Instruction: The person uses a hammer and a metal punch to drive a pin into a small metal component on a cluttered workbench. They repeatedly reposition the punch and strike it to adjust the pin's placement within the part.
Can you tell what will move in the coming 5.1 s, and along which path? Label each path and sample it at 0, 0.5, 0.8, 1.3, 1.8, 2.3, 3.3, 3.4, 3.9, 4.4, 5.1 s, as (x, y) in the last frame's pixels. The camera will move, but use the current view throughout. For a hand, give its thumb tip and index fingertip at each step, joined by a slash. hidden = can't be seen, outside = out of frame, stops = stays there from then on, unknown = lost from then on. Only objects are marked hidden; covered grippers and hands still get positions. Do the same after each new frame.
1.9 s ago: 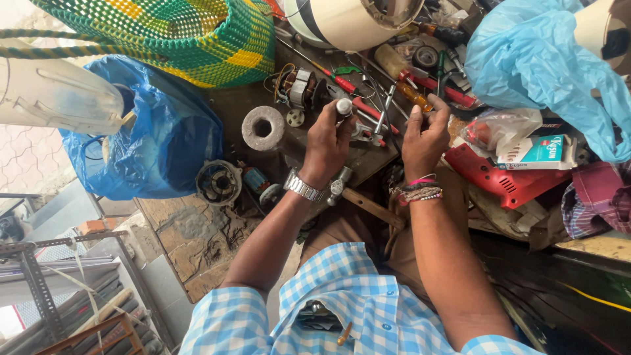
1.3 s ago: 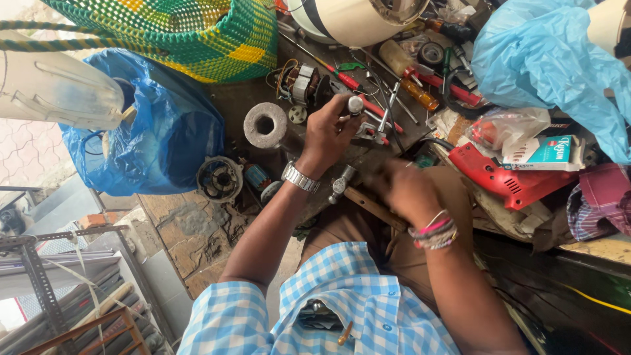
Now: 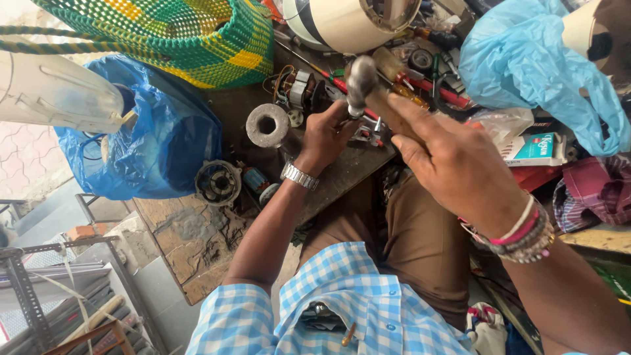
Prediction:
ball-peen hammer with wooden handle: (388, 110) (388, 108) (389, 107) (391, 109) (381, 115) (402, 89) (394, 111) (385, 117) (385, 115) (402, 106) (464, 112)
right hand: (395, 146)/(396, 93) (398, 143)/(401, 93) (401, 143)/(400, 92) (387, 135)/(387, 89) (392, 146)/(388, 97) (405, 136)/(422, 92) (386, 148)/(390, 95) (393, 147)/(387, 101) (393, 138)/(389, 93) (406, 141)/(406, 92) (418, 146)/(435, 95)

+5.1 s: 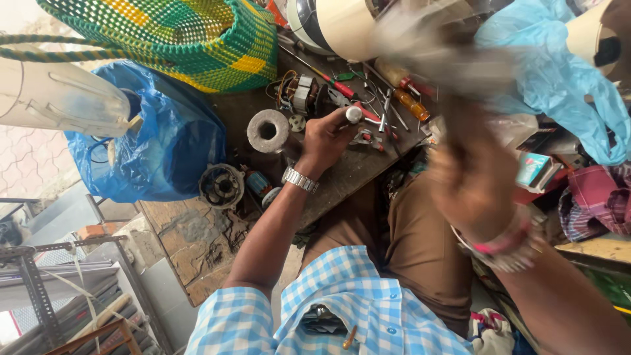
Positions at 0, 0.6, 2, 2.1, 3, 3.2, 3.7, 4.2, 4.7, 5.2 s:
ball-peen hammer with wooden handle: (461, 113) (369, 194) stops
thick steel punch: (353, 116) (349, 107) (360, 138) (366, 135) (325, 185) (308, 186) (298, 185) (288, 184) stops
small metal motor bracket: (366, 138) (370, 125) (408, 131) (406, 133) (409, 139) (408, 141) (405, 137) (393, 134) (369, 122) (362, 124)
left hand: (360, 126)/(357, 106) (360, 116)/(356, 101) (353, 123)/(349, 127) (353, 120)/(357, 137) (376, 202)/(359, 203) (348, 220)/(334, 215) (311, 198)/(311, 191) (387, 152)/(381, 122) (360, 137)/(352, 117) (357, 137)/(351, 119)
right hand: (418, 147)/(435, 96) (381, 204)/(366, 189) (403, 131)/(388, 129) (408, 130)/(384, 138) (427, 124)/(391, 128) (426, 125)/(391, 128) (416, 131)/(395, 126) (399, 136)/(383, 136) (441, 114)/(433, 113) (402, 121)/(413, 116)

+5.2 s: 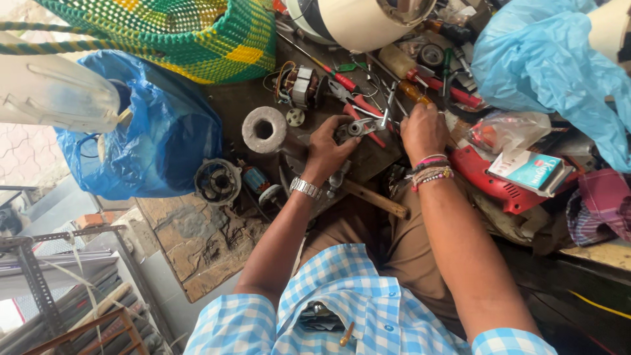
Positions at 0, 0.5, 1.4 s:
thin steel pin punch: (401, 108) (413, 108) (381, 144)
right hand: (405, 120)/(416, 115) (423, 113)/(431, 110) (388, 150)/(397, 147)

